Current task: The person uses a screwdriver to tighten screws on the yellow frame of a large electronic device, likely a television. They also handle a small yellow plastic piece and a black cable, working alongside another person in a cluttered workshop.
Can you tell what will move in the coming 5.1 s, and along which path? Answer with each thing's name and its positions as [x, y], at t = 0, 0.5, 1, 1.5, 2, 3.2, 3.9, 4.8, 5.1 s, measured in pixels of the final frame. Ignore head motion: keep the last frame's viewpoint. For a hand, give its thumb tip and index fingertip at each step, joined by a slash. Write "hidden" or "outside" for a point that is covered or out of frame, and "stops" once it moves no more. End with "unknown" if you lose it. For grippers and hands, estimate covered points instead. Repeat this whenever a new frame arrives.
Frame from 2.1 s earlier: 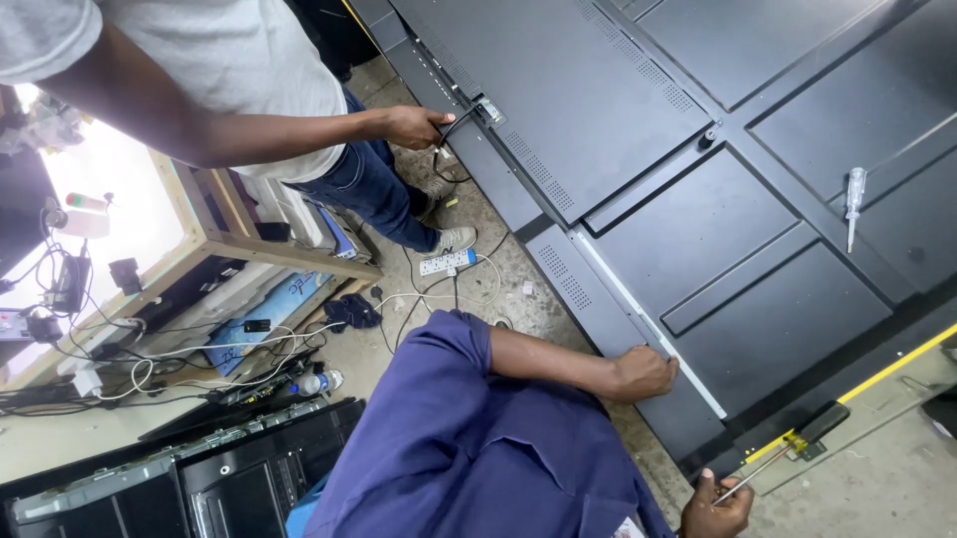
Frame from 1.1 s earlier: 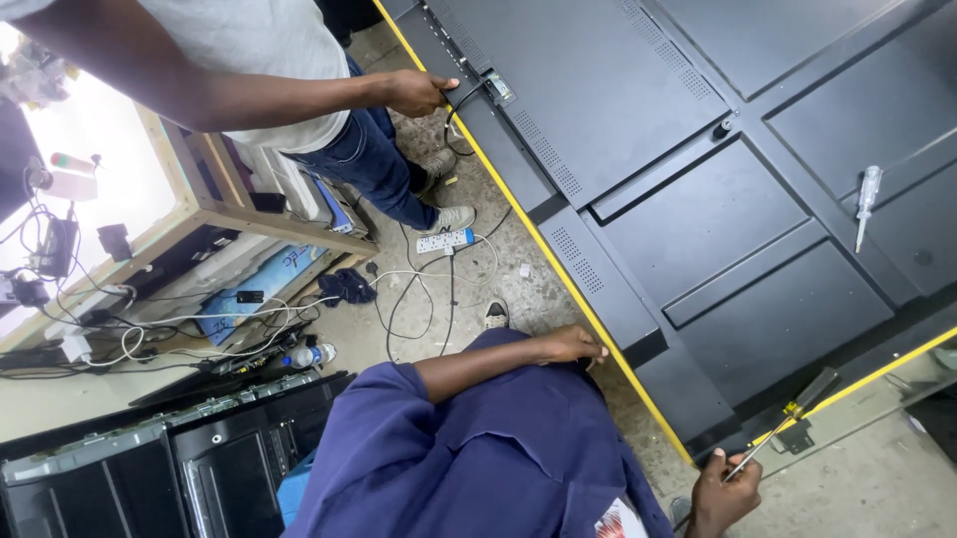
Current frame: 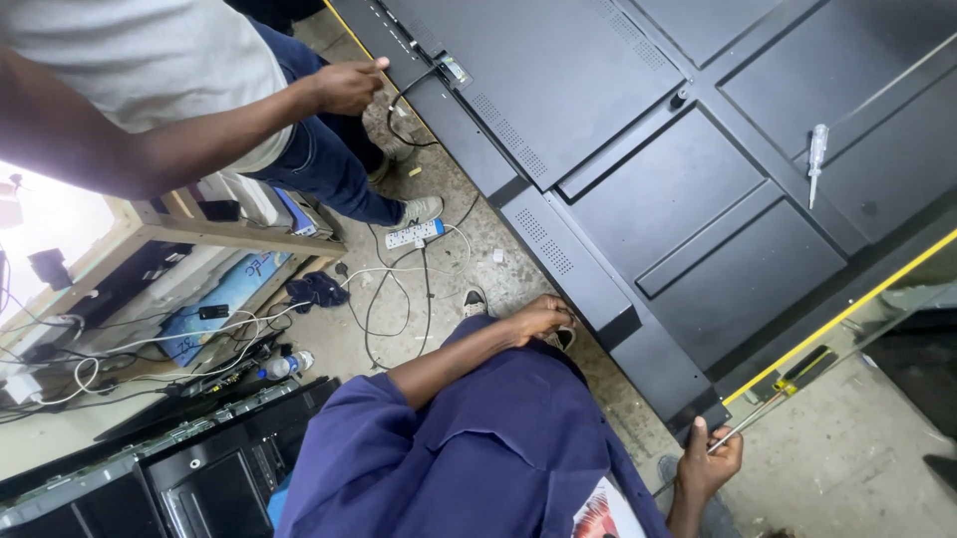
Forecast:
long screwdriver with black and yellow handle: [767, 405] [765, 403] [768, 400] [792, 413] [783, 390] [791, 394] [736, 372] [718, 189] [735, 200]
long dark grey cover strip with speaker vents: [525, 211] [515, 210] [512, 206] [513, 198] [519, 199] [525, 192] [534, 170] [523, 177] [551, 217]
left hand: [575, 324]/[577, 322] [563, 329]/[567, 323] [562, 324]/[565, 316] [570, 321]/[575, 313] [578, 311]/[586, 305] [578, 296]/[587, 304] [574, 271]/[585, 273] outside outside
right hand: [704, 420]/[712, 441] [700, 426]/[713, 442] [702, 416]/[715, 434] [724, 424]/[736, 443] [721, 405]/[733, 423] [721, 405]/[726, 427] [717, 364]/[722, 376] [726, 231]/[740, 240] [735, 241]/[750, 249]

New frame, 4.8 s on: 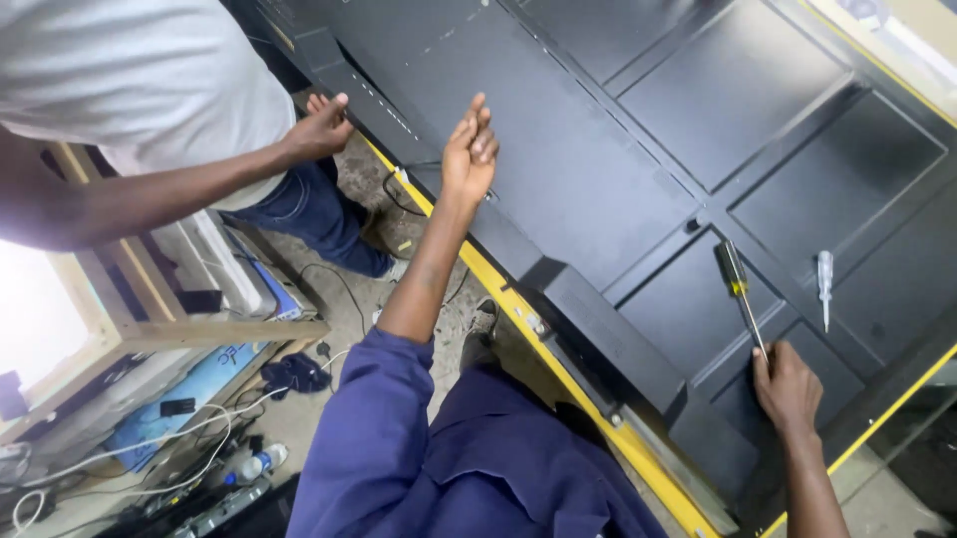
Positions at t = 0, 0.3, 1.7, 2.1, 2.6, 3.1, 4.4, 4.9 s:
long screwdriver with black and yellow handle: [745, 305] [757, 311] [753, 333] [750, 325] [745, 323] [740, 334] [742, 306] hidden
small yellow plastic piece: hidden hidden hidden outside outside outside [635, 134] [612, 379]
long dark grey cover strip with speaker vents: [546, 281] [564, 307] [533, 328] [528, 316] [514, 310] [349, 181] [517, 254] [517, 254]
left hand: [478, 118]/[482, 96] outside outside outside outside outside [644, 168]/[638, 171] [607, 411]/[595, 399]
right hand: [759, 349]/[772, 356] [764, 354]/[777, 361] [758, 368]/[770, 386] [753, 357]/[765, 374] [747, 356]/[758, 373] [745, 364]/[756, 379] [725, 330]/[758, 324] [602, 396]/[626, 391]

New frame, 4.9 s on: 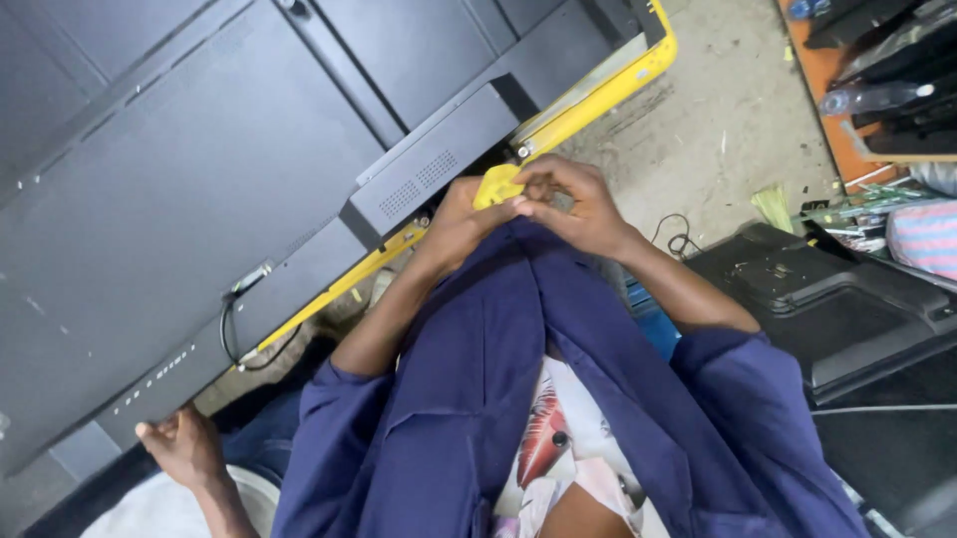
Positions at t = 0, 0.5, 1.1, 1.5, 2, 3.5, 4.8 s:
small yellow plastic piece: [499, 187] [611, 147] [673, 103] [704, 64] [697, 40] stops
left hand: [533, 197]/[519, 207] [637, 164]/[614, 183] [708, 106]/[699, 121] [741, 54]/[730, 70] [696, 61]/[690, 66] [703, 61]/[678, 60] [687, 71]/[673, 72]
right hand: [516, 205]/[514, 174] [627, 183]/[635, 150] [710, 91]/[699, 97] [704, 68]/[690, 75] [697, 31]/[689, 42] [695, 37]/[685, 49] [685, 26]/[704, 33]

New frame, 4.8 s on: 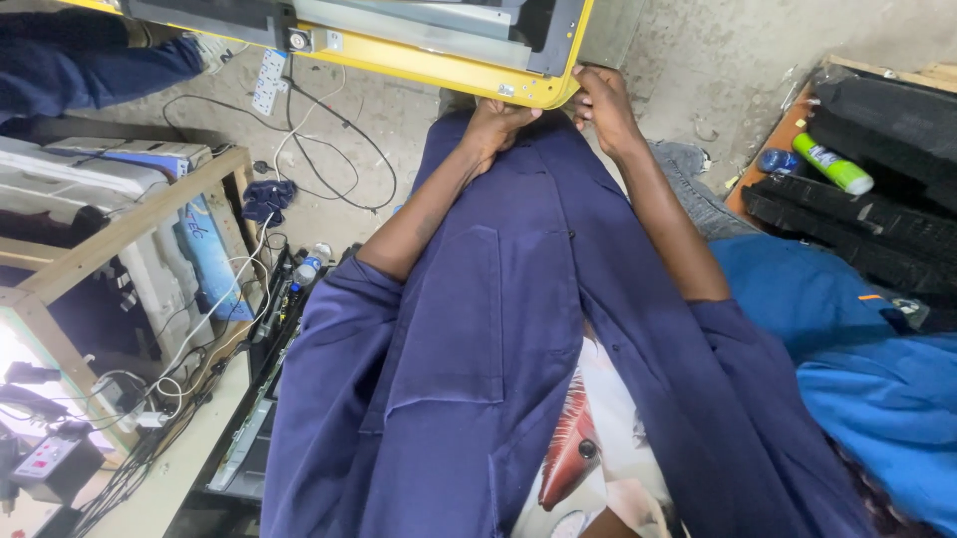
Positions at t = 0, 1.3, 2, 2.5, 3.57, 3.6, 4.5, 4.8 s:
small yellow plastic piece: [570, 90] hidden hidden hidden [536, 97] stops
left hand: [542, 112]/[540, 98] [543, 109]/[536, 91] [545, 110]/[544, 86] [544, 109]/[547, 95] [539, 102]/[522, 108] [539, 102]/[522, 108] [540, 98]/[520, 96] [541, 96]/[526, 98]
right hand: [573, 66]/[578, 92] [573, 65]/[543, 66] [573, 70]/[547, 66] [568, 78]/[547, 72] [550, 93]/[545, 91] [552, 92]/[547, 89] [516, 88]/[564, 95] [544, 103]/[547, 91]

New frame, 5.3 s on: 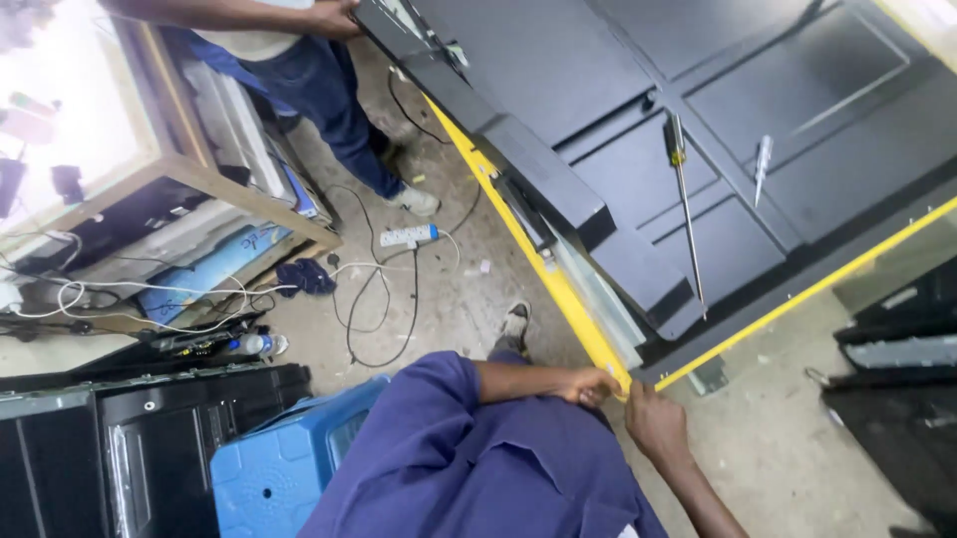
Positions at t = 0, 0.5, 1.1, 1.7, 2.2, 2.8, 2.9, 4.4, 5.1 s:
small yellow plastic piece: [621, 395] [621, 385] [626, 374] [623, 372] hidden hidden hidden hidden hidden
right hand: [632, 397]/[637, 399] [627, 379]/[639, 394] [631, 366]/[644, 378] [626, 372]/[644, 377] [624, 386]/[633, 371] [623, 375]/[639, 389] [631, 382]/[635, 373] stops

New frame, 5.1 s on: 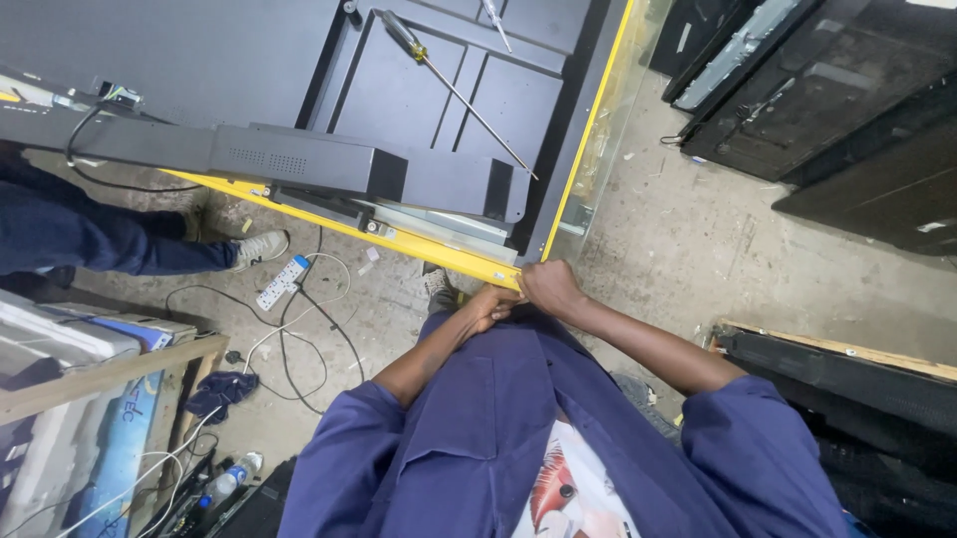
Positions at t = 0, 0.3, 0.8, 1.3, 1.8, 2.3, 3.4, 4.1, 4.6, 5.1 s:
left hand: [523, 299]/[520, 286] [524, 297]/[521, 284] [528, 296]/[527, 285] [531, 291]/[533, 280] [530, 292]/[530, 281] [528, 295]/[522, 281] [529, 272]/[521, 271] [521, 273]/[519, 270] [522, 273]/[512, 272] [516, 270]/[517, 263]
right hand: [527, 283]/[532, 279] [530, 282]/[533, 277] [524, 281]/[539, 278] [530, 275]/[538, 271] [539, 275]/[536, 274] [535, 278]/[536, 279] [531, 269]/[524, 262] [532, 146]/[528, 150] unknown

